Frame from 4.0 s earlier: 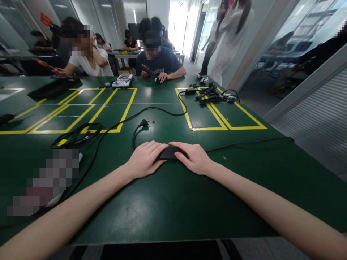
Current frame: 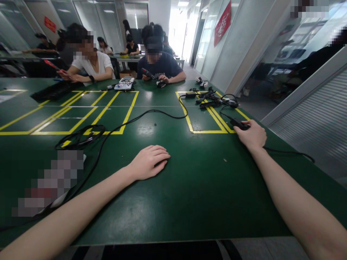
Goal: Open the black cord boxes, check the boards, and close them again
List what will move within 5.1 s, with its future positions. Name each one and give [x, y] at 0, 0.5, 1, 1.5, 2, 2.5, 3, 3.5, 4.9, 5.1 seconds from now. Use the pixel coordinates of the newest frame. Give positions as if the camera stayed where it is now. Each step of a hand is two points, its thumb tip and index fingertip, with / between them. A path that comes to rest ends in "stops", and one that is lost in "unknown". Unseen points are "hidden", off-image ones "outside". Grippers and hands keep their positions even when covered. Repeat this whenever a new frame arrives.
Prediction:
black cord box with circuit board: [240, 126] [239, 127] [239, 127] [240, 127] [240, 126] [239, 127] [244, 126] [220, 128] [173, 156] [172, 155]
left hand: [167, 161]/[171, 159] [167, 162]/[170, 161] [167, 162]/[170, 161] [166, 162]/[169, 162] [166, 162]/[169, 162] [167, 162]/[169, 162] [167, 162]/[169, 163] [167, 162]/[169, 162] [168, 167]/[172, 152] [168, 162]/[165, 153]
right hand: [234, 128]/[239, 124] [244, 122]/[240, 126] [246, 124]/[245, 123] [234, 126]/[238, 122] [233, 127]/[238, 123] [231, 127]/[234, 126] [238, 123]/[242, 121] [215, 129]/[218, 126] [174, 159]/[170, 152] [175, 156]/[172, 153]

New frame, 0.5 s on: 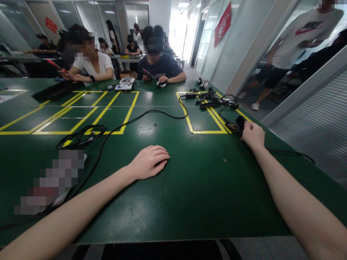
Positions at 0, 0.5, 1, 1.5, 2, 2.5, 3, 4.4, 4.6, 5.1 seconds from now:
black cord box with circuit board: [239, 127] [239, 128] [240, 127] [240, 127] [239, 128] [244, 126] [220, 129] [173, 156] stops
left hand: [167, 161]/[170, 160] [167, 162]/[170, 161] [167, 162]/[170, 161] [167, 162]/[169, 162] [167, 162]/[169, 162] [167, 162]/[169, 162] [167, 162]/[170, 162] [168, 167]/[172, 152] [169, 162]/[166, 153] [164, 155]/[165, 153]
right hand: [244, 123]/[240, 126] [246, 124]/[244, 123] [234, 126]/[238, 122] [233, 127]/[238, 124] [231, 128]/[234, 127] [238, 123]/[242, 122] [215, 129]/[218, 127] [174, 159]/[170, 152] [175, 156]/[173, 153] [175, 161]/[171, 150]

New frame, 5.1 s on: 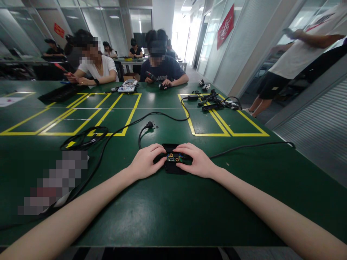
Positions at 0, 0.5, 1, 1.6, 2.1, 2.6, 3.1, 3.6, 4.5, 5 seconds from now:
left hand: [165, 158]/[166, 156] [163, 158]/[166, 158] [163, 152]/[165, 152] [168, 172]/[166, 163] [166, 164]/[164, 160] [161, 155]/[162, 159] [163, 159]/[161, 159] [166, 163]/[167, 150] [166, 163]/[168, 141] [164, 163]/[168, 148]
right hand: [177, 164]/[172, 153] [176, 162]/[173, 154] [184, 155]/[184, 155] [184, 162]/[185, 164] [182, 160]/[183, 162] [182, 152]/[183, 158] [181, 152]/[177, 140] [180, 151]/[176, 153] [180, 152]/[176, 143] [180, 152]/[175, 144]

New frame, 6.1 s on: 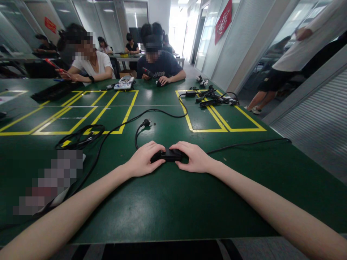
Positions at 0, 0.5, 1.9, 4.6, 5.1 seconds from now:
black cord box with circuit board: [171, 155] [172, 161] [170, 158] [245, 127] [246, 125]
left hand: [164, 160]/[165, 154] [166, 164]/[169, 157] [170, 163]/[165, 156] [164, 159]/[171, 150] [165, 160]/[171, 154]
right hand: [177, 162]/[169, 152] [170, 170]/[168, 156] [172, 166]/[166, 151] [254, 123]/[254, 121] [236, 124]/[255, 115]

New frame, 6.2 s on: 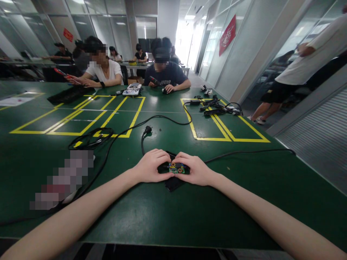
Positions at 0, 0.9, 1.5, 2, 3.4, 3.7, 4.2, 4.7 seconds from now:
black cord box with circuit board: [176, 168] [175, 164] [174, 165] [176, 166] [175, 159] [173, 158] [175, 166] [176, 166]
left hand: [174, 174]/[171, 166] [173, 172]/[175, 161] [174, 175]/[174, 160] [172, 165]/[173, 164] [167, 154]/[159, 161] [164, 150]/[156, 161] [166, 163]/[163, 166] [168, 169]/[166, 168]
right hand: [174, 174]/[171, 166] [174, 167]/[174, 163] [174, 166]/[174, 163] [177, 171]/[172, 165] [187, 159]/[188, 160] [186, 158]/[185, 159] [184, 161]/[183, 166] [184, 162]/[181, 164]

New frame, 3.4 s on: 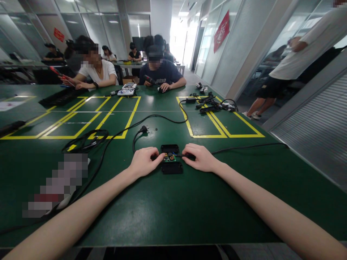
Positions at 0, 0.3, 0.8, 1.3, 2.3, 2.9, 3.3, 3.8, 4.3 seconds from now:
black cord box with circuit board: [171, 158] [170, 157] [172, 166] [173, 165] [169, 160] stops
left hand: [163, 153]/[156, 161] [161, 150]/[152, 161] [162, 163]/[160, 166] [164, 169]/[162, 168] [159, 159]/[159, 160] [165, 161]/[160, 163] [163, 156]/[164, 150] [163, 159]/[165, 157] [162, 160]/[162, 153]
right hand: [183, 158]/[185, 159] [183, 157]/[182, 157] [181, 160]/[180, 164] [181, 161]/[178, 163] [178, 163]/[175, 159] [177, 161]/[175, 160] [176, 154]/[171, 145] [174, 152]/[172, 149] [174, 156]/[171, 153]

